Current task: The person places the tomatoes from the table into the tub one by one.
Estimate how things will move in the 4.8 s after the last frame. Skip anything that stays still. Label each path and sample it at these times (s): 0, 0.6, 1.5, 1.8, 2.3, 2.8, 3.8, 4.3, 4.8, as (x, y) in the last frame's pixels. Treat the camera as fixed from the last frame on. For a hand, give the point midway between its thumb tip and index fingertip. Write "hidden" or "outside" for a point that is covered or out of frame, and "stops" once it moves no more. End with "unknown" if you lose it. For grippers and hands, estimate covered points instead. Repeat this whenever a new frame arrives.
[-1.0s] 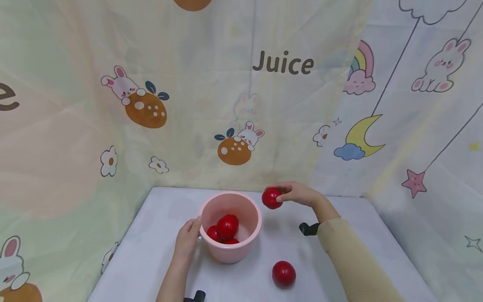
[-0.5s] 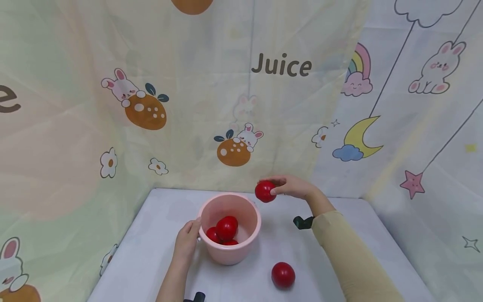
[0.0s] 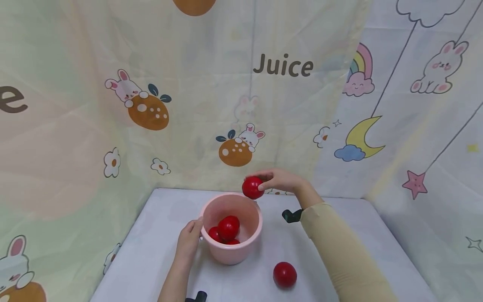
red tomato: (253, 187) (226, 201) (210, 212) (212, 211) (233, 233) stops
right hand: (253, 185) (228, 199) (214, 215) (215, 214) (214, 214) (224, 201) (283, 251) (285, 269) (286, 271)

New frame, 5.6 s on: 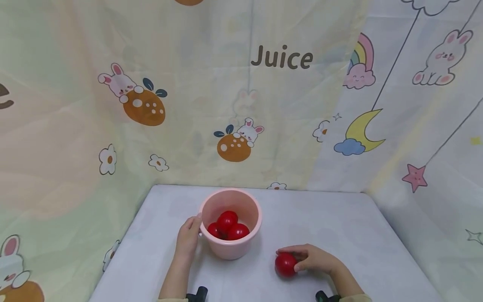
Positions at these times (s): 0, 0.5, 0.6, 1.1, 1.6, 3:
red tomato: (286, 264) (285, 245) (284, 238) (275, 204) (249, 193) (212, 219)
right hand: (287, 261) (285, 243) (284, 236) (275, 202) (250, 191) (212, 215)

